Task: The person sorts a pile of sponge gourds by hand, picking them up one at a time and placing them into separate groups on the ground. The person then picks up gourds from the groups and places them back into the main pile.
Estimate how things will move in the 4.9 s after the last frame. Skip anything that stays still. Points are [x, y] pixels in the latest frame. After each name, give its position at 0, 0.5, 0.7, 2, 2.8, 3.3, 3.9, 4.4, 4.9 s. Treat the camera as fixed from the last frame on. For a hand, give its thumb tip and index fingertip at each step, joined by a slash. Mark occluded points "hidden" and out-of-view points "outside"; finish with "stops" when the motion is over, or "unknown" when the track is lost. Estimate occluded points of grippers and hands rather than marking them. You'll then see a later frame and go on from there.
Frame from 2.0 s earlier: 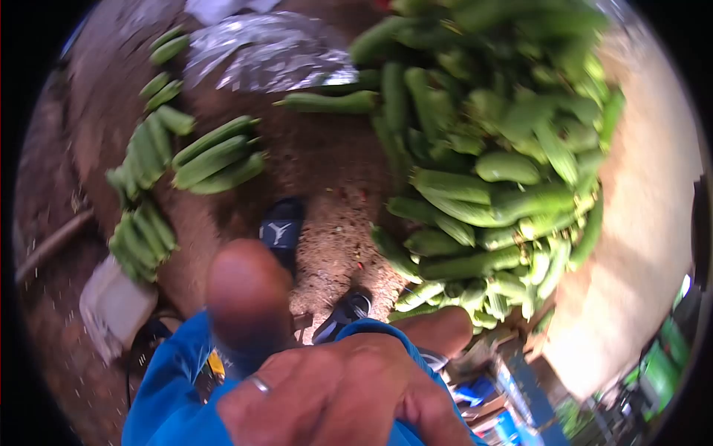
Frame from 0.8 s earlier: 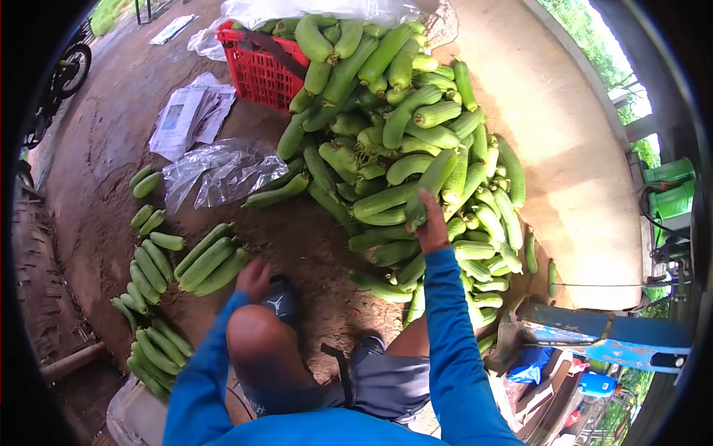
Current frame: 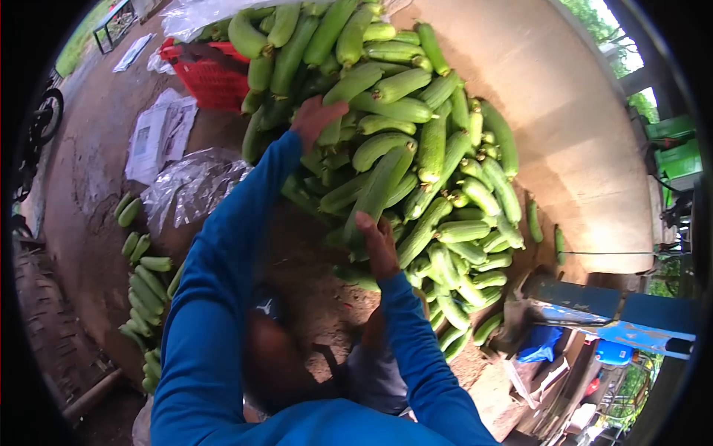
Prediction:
long green sponge gourd: [378, 192] [242, 241] [215, 285] [179, 334] stops
slightly curved green sponge gourd: [346, 93] [203, 272] [187, 302] [174, 342] stops
short dark green sponge gourd: [249, 180] [249, 180] [249, 180] [249, 180] [249, 180] [232, 202] [141, 214] stops
slender green sponge gourd: [242, 202] [242, 202] [242, 202] [242, 202] [242, 202] [242, 202] [236, 210] [217, 239] [170, 350]
left hand: [346, 109]/[341, 107] [207, 289]/[212, 268] [196, 324]/[199, 310] [184, 351]/[179, 347] [227, 182]/[223, 170] [220, 206]/[217, 196] [210, 218]/[202, 203] [212, 258]/[199, 250] [180, 355]/[174, 364]
right hand: [361, 213]/[354, 211] [225, 277]/[235, 278] [207, 316]/[220, 312] [189, 342]/[204, 346] [293, 304]/[295, 307] [284, 304]/[286, 307] [264, 278]/[266, 280] [280, 291]/[282, 294] [276, 294]/[277, 296]

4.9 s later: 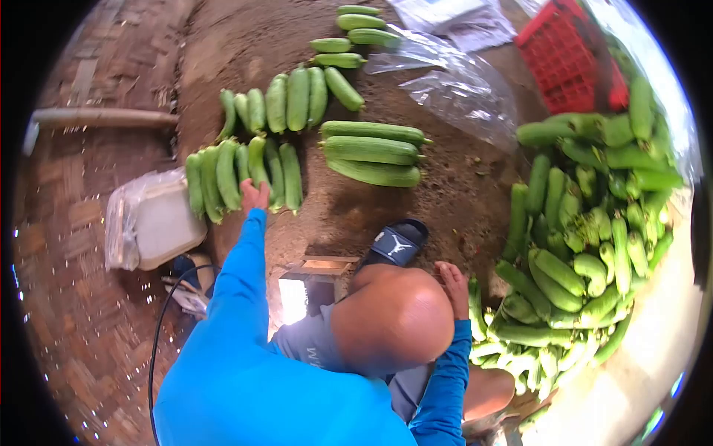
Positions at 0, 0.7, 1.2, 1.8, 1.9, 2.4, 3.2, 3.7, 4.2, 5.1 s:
clear plastic bag: [451, 84] [451, 84] [449, 85] outside outside [445, 11] stops
bunch of large sponge gourds: [373, 154] [373, 154] [373, 154] [373, 154] [373, 154] [373, 154] [388, 151] [419, 142] [460, 115] [443, 108]
left hand: [263, 179]/[246, 178] [375, 127]/[373, 113] [460, 95]/[455, 74] outside unknown
right hand: [444, 263]/[436, 261] [380, 202]/[374, 206] [402, 206]/[394, 210] [440, 220]/[428, 220] [437, 219]/[425, 219] [421, 204]/[409, 207] [387, 169]/[378, 179] [438, 134]/[432, 142] [482, 110]/[485, 132] [518, 203]/[519, 199]

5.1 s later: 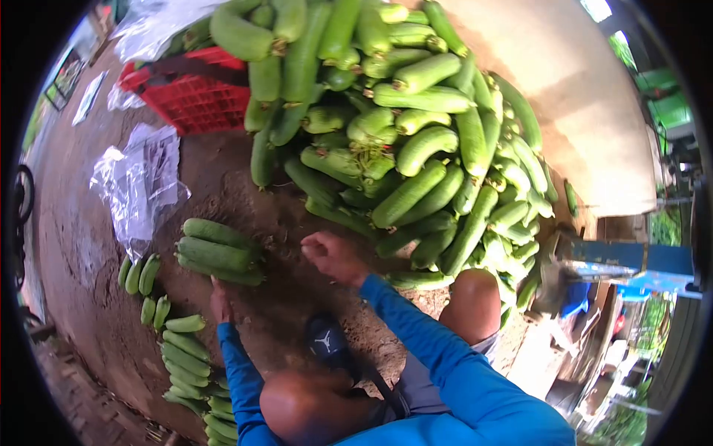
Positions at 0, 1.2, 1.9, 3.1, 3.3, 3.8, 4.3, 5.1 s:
medium ridged sponge gourd: [409, 193] [287, 292] [230, 396] [236, 399] stops
short hooked sponge gourd: [424, 144] [425, 137] hidden [217, 372] [199, 372] [141, 316] [124, 306] [124, 306]
long curved sponge gourd: [432, 198] [432, 198] [432, 198] [432, 198] [432, 198] [432, 198] [432, 198] [351, 265]
left hand: [214, 276]/[224, 277] [290, 317]/[289, 309] [243, 394]/[239, 405] [201, 403]/[207, 387] [184, 394]/[189, 382] [132, 340]/[135, 329] [271, 291]/[277, 289] [345, 309]/[320, 283]
right hand: [302, 249]/[304, 238] [413, 186]/[411, 163] [418, 157]/[409, 140] [292, 351]/[291, 337] [327, 292]/[327, 289] [343, 286]/[344, 283] [436, 215]/[438, 214] [345, 257]/[353, 246]

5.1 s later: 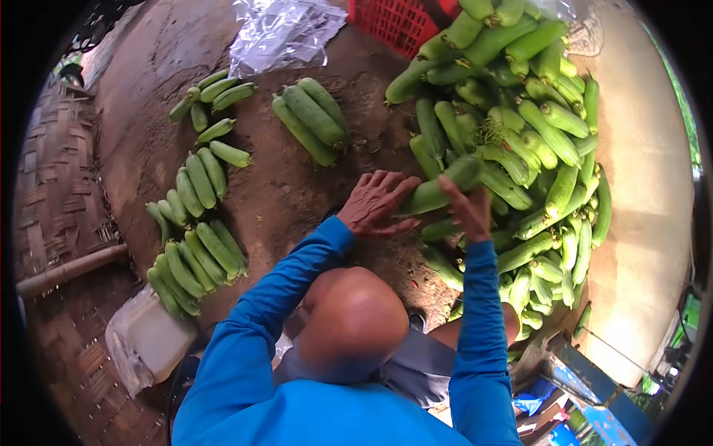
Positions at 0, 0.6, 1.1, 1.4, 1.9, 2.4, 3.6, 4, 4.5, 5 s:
long curved sponge gourd: [440, 188] [278, 152] [279, 147] [282, 141] [284, 134] stops
long straight sponge gourd: [526, 251] [526, 251] [513, 256] [515, 256] [516, 255] [505, 259] [346, 96] stops
left hand: [412, 215]/[412, 179] [283, 146]/[279, 152] [287, 146]/[275, 149] [294, 141]/[278, 144] [287, 161]/[286, 156] [354, 212]/[356, 209] [362, 224]/[357, 226] [347, 200]/[354, 208] [334, 113]/[341, 126] [370, 84]/[366, 86]
right hand: [442, 178]/[447, 180] [469, 222]/[466, 222] [493, 264]/[494, 280] [497, 264]/[500, 279] [509, 252]/[510, 276] [523, 260]/[509, 250] [400, 87]/[404, 96] [402, 68]/[417, 88] [410, 70]/[421, 79] [408, 66]/[408, 77]

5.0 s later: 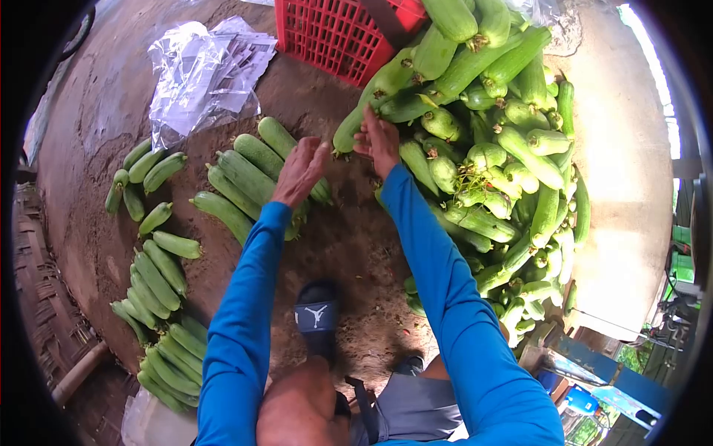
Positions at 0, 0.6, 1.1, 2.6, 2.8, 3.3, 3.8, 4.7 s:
very large pale sponge gourd: [358, 118] [359, 121] [360, 129] [290, 155] [321, 154] [384, 180] [339, 148] [299, 163]
dark green sponge gourd: [405, 107] [405, 107] [405, 107] [405, 107] [405, 107] [367, 126] [212, 226] [176, 369]
left hand: [322, 145]/[315, 143] [300, 154]/[305, 148] [310, 139]/[313, 136] [312, 226]/[317, 226] [307, 198]/[305, 193] [350, 169]/[333, 146] [225, 235]/[228, 222] [187, 372]/[183, 374]
right hand: [365, 109]/[364, 118] [380, 103]/[377, 108] [374, 121]/[364, 123] [307, 187]/[316, 171] [349, 173]/[342, 171] [427, 222]/[422, 203] [386, 187]/[377, 169] [341, 170]/[333, 177]

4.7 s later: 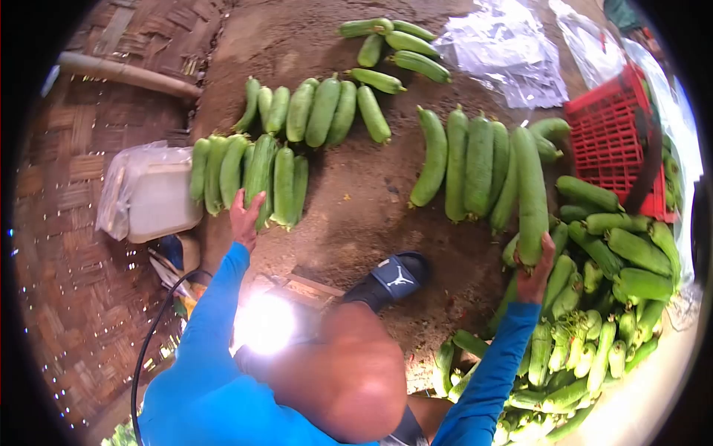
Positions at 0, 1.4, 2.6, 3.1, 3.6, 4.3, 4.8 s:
very large pale sponge gourd: [530, 195] [504, 126] [494, 73] [488, 63] [468, 63] [461, 59] [470, 68]
left hand: [261, 191]/[253, 186] [365, 185]/[359, 175] stops
right hand: [553, 236]/[540, 231] [523, 140]/[507, 141] [486, 89]/[508, 91] [481, 71]/[488, 80] [463, 74]/[472, 80] [458, 90]/[477, 83] [593, 228]/[578, 225]

